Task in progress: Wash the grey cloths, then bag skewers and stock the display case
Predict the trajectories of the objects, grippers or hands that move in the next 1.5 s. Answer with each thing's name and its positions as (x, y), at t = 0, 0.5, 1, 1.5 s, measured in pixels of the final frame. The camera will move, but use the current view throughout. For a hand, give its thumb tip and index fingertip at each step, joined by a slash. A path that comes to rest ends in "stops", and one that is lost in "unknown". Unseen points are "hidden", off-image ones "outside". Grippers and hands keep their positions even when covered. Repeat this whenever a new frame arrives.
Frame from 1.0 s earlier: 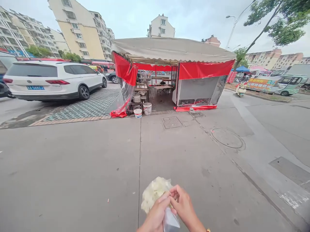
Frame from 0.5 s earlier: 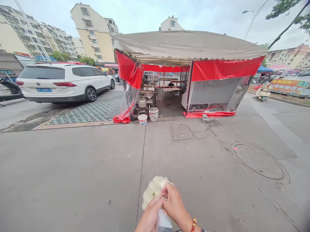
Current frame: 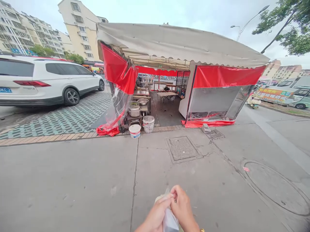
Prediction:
bag of cauliflower skewers: (164, 201) (161, 121) (160, 104) (163, 96)
empty clear plastic bag: (170, 220) (162, 122) (161, 103) (163, 96)
left hand: (176, 197)/(177, 198) (164, 118)/(164, 119) (162, 102)/(162, 102) (164, 94)/(164, 95)
right hand: (174, 197)/(172, 196) (165, 122)/(164, 121) (163, 105)/(163, 105) (164, 97)/(164, 97)

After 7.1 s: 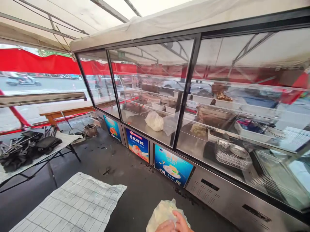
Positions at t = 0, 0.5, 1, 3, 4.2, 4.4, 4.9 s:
bag of cauliflower skewers: hidden hidden (155, 152) hidden (166, 148) (165, 147) (173, 149)
empty clear plastic bag: hidden hidden (158, 158) hidden (158, 147) (160, 147) (163, 149)

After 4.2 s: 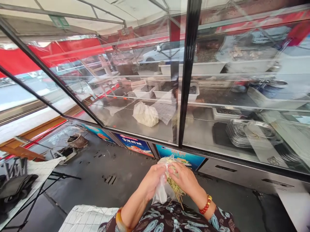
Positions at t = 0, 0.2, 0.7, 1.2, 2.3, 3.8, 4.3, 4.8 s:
bag of cauliflower skewers: (172, 177) (171, 175) (184, 172) (181, 180) (147, 172) hidden hidden (135, 158)
empty clear plastic bag: (160, 192) (163, 190) (169, 185) (169, 192) (149, 183) hidden hidden (144, 168)
black-framed sliding glass door: (121, 74) (121, 74) (121, 74) (121, 74) (128, 81) (148, 83) (128, 103) (91, 84)
left hand: (169, 165)/(170, 172) (173, 165)/(172, 171) (178, 165)/(174, 169) (180, 171)/(180, 177) (149, 162)/(152, 165) unknown
right hand: (169, 170)/(168, 167) (171, 168)/(172, 173) (182, 166)/(180, 171) (177, 167)/(174, 173) (181, 124)/(187, 125) (165, 118)/(174, 117) (145, 118)/(150, 113) (131, 120)/(132, 122)

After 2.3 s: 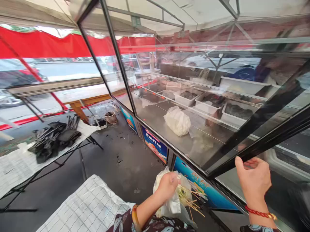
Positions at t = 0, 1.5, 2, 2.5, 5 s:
bag of cauliflower skewers: (173, 192) hidden hidden (163, 166) (129, 140)
empty clear plastic bag: (174, 209) hidden hidden (171, 184) (130, 146)
black-framed sliding glass door: (194, 84) (212, 91) (176, 105) (153, 76) (149, 82)
right hand: (237, 157)/(245, 161) (216, 140)/(229, 143) (191, 129)/(197, 125) (176, 126)/(174, 127) (149, 123)/(149, 119)

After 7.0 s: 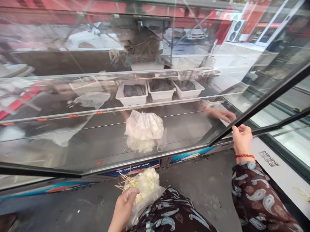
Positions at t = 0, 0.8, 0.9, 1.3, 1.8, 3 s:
bag of cauliflower skewers: (144, 187) (143, 193) (142, 197) (116, 226) outside (152, 177)
empty clear plastic bag: (145, 205) (144, 214) (142, 218) outside outside (141, 197)
black-framed sliding glass door: (136, 90) (84, 97) (68, 99) (1, 114) outside (95, 115)
left hand: (138, 187)/(139, 194) (131, 200)/(137, 203) (128, 205)/(134, 206) (105, 230)/(113, 227) outside (150, 170)/(149, 178)
right hand: (234, 125)/(236, 125) (183, 143)/(188, 141) (173, 146)/(178, 144) (131, 161)/(138, 153) (90, 175)/(92, 166) (146, 175)/(145, 176)

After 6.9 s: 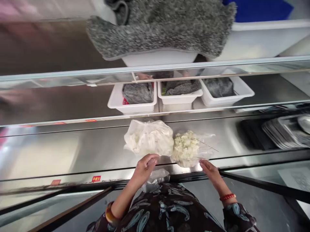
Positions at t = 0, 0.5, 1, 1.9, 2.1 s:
empty clear plastic bag: (156, 179) (179, 160) (170, 182) (186, 157) (195, 158)
left hand: (158, 160)/(159, 158) (157, 137)/(163, 136) (174, 152)/(177, 151) (204, 154)/(205, 155) (194, 151)/(198, 154)
right hand: (201, 163)/(201, 161) (198, 163)/(200, 142) (173, 174)/(171, 172) (213, 135)/(209, 137) (217, 139)/(213, 142)

